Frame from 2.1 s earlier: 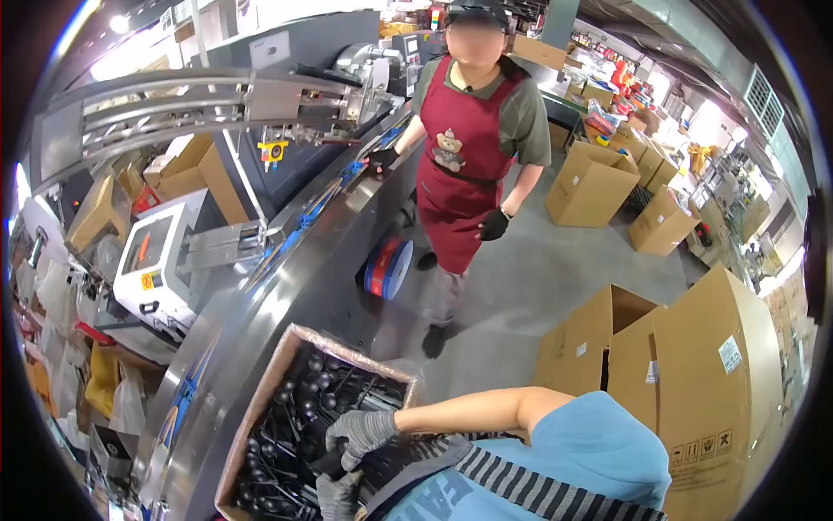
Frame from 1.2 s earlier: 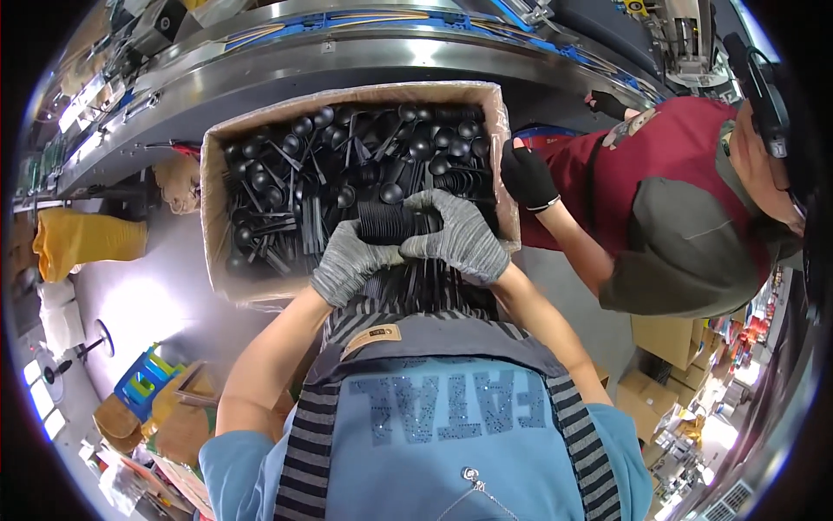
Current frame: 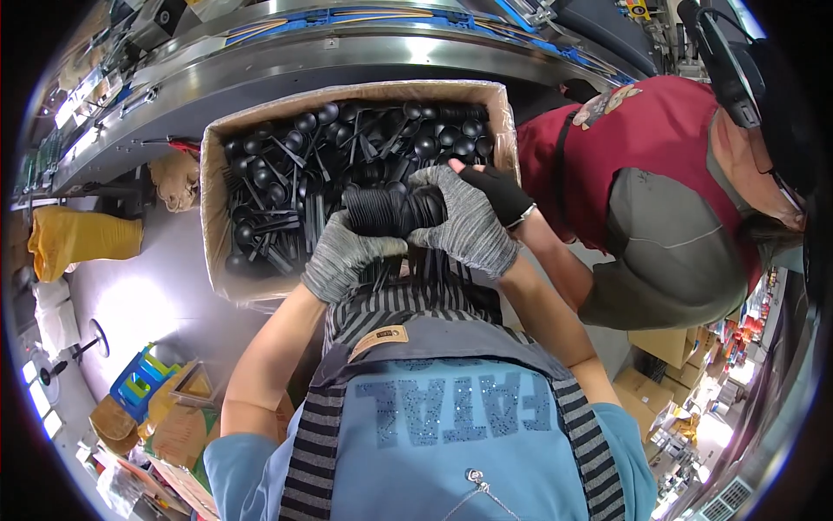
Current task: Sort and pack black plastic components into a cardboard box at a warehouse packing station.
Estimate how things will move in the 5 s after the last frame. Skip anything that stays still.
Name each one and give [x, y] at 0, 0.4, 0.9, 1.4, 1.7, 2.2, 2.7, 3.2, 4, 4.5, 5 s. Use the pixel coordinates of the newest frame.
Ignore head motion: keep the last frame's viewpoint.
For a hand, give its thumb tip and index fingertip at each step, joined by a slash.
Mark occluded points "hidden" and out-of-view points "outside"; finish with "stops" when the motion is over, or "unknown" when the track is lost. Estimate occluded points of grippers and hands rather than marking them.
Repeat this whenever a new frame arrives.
long stack of black plastic spoons: [394, 218] [394, 226] [395, 250] [398, 251] [396, 250] [394, 250] [392, 249] [390, 222] [389, 224] [391, 233] [402, 243]
left hand: [406, 251]/[397, 212] [410, 253]/[398, 221] [405, 275]/[395, 252] [409, 283]/[409, 254] [407, 280]/[404, 250] [403, 275]/[395, 246] [406, 277]/[400, 241] [401, 257]/[397, 221] [403, 258]/[396, 218] [398, 259]/[394, 233] [392, 272]/[403, 240]
right hand: [415, 235]/[418, 179] [404, 257]/[407, 193] [413, 271]/[405, 218] [417, 273]/[421, 211] [415, 274]/[417, 215] [412, 274]/[415, 216] [410, 264]/[416, 219] [409, 247]/[416, 197] [407, 251]/[411, 203] [406, 252]/[413, 203] [428, 264]/[431, 203]

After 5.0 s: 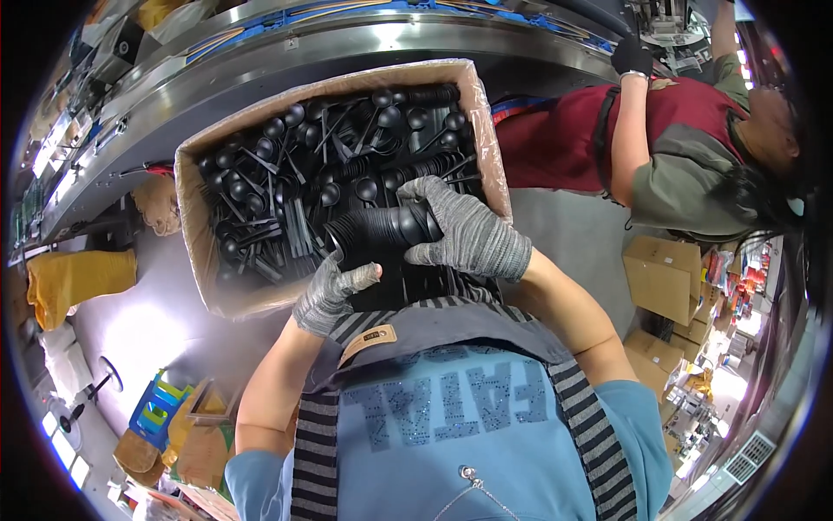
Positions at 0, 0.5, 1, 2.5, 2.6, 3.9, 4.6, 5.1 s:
long stack of black plastic spoons: [384, 237] [386, 235] [386, 236] [382, 214] [383, 215] [391, 241] [404, 284] [376, 243]
left hand: [377, 268]/[385, 233] [378, 264]/[389, 228] [368, 261]/[379, 223] [375, 239]/[380, 195] [375, 241]/[380, 192] [380, 286]/[386, 238] [405, 283]/[427, 244] [381, 279]/[390, 229]
right hand: [413, 254]/[408, 192] [417, 259]/[409, 201] [417, 255]/[408, 197] [420, 225]/[421, 175] [421, 223]/[423, 175] [416, 259]/[418, 225] [428, 264]/[425, 238] [409, 238]/[414, 204]

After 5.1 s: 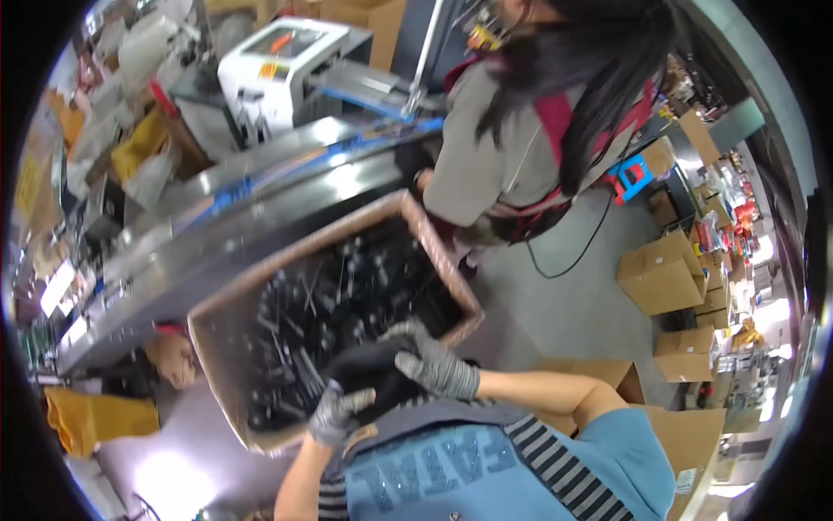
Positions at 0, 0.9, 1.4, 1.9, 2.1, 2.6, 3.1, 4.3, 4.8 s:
long stack of black plastic spoons: [372, 371] [354, 361] hidden hidden hidden outside outside hidden hidden
left hand: [382, 398]/[380, 357] [359, 366]/[354, 339] unknown
right hand: [397, 360]/[394, 332] [370, 364]/[368, 325] unknown

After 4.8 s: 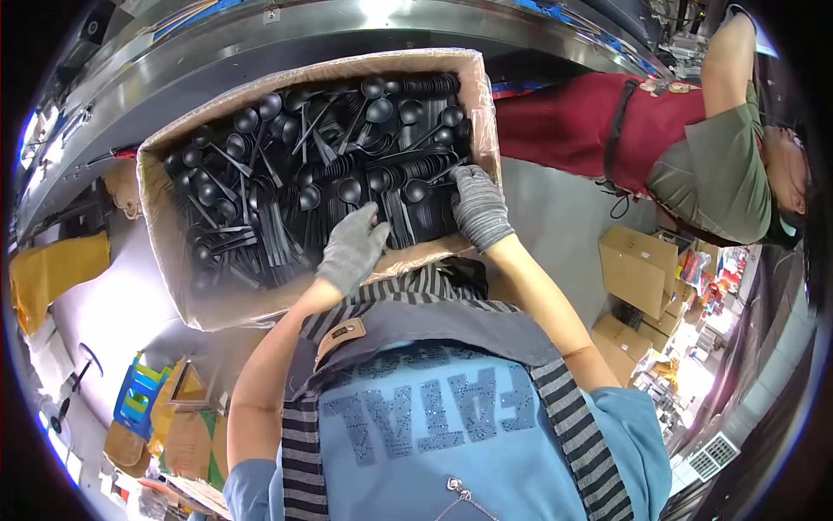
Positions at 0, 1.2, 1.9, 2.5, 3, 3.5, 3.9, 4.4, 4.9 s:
stack of black plastic spoons: [419, 202] [431, 191] [423, 200] [431, 210] [365, 214] [345, 231] [336, 240] [338, 245] [348, 251]
left hand: [383, 228]/[373, 207] [412, 205]/[390, 174] [407, 199]/[389, 180] [430, 193]/[431, 182] [370, 226]/[378, 189] [347, 245]/[355, 198] [328, 260]/[348, 203] [328, 270]/[352, 209] [365, 284]/[374, 232]
right hand: [459, 196]/[453, 174] [472, 182]/[478, 161] [434, 181]/[442, 161] [438, 186]/[442, 159] [392, 212]/[396, 191] [384, 224]/[381, 197] [390, 237]/[388, 203] [394, 220]/[396, 188] [380, 255]/[387, 200]

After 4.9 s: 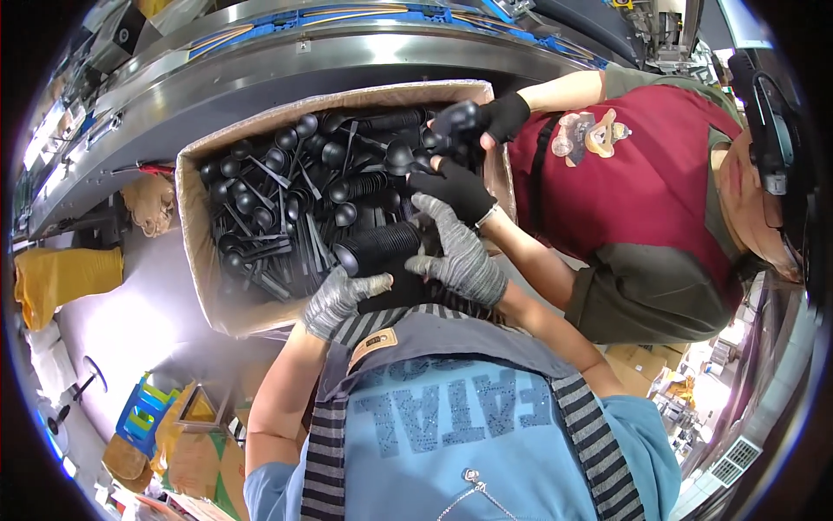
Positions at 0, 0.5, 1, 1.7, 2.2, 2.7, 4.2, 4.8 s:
stack of black plastic spoons: [381, 257] [372, 272] hidden hidden hidden hidden hidden hidden
left hand: [398, 285]/[403, 243] [383, 299]/[406, 270] [346, 190]/[356, 150] [375, 168]/[377, 150] [420, 180]/[413, 167] [247, 292]/[243, 288] [308, 226]/[285, 202] [312, 229]/[287, 203]
right hand: [409, 262]/[414, 213] [370, 308]/[358, 253] unknown

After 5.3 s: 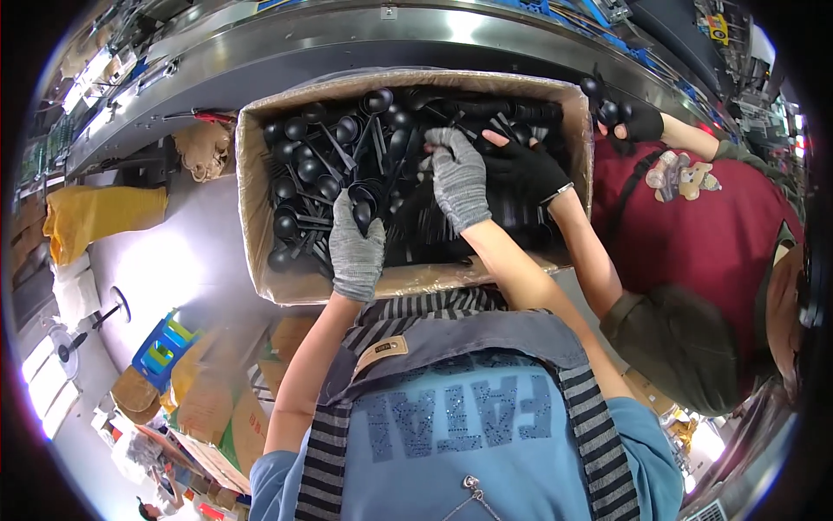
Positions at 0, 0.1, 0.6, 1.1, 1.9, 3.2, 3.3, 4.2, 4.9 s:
small bunch of black plastic spoons: [368, 208] [376, 212] [372, 224] [404, 275] hidden hidden hidden hidden hidden
fanned bunch of black plastic spoons: [429, 176] [428, 163] [445, 213] [436, 261] [459, 282] [441, 238] [439, 237] [460, 241] [465, 253]
few black plastic spoons: hidden hidden hidden hidden [276, 261] [265, 233] [267, 230] [438, 219] hidden
left hand: [376, 222]/[347, 191] [379, 223]/[355, 189] [392, 240]/[392, 226] [416, 276]/[423, 255] [443, 295]/[443, 277] [287, 231]/[282, 224] [288, 230]/[282, 220] [443, 240]/[448, 231] [433, 239]/[431, 231]
right hand: [435, 156]/[421, 144] [411, 136]/[417, 122] [422, 180]/[408, 171] [423, 255]/[419, 231] [443, 275]/[448, 257] [430, 213]/[430, 201] [425, 216]/[424, 202] [437, 225]/[436, 186] [451, 233]/[447, 198]

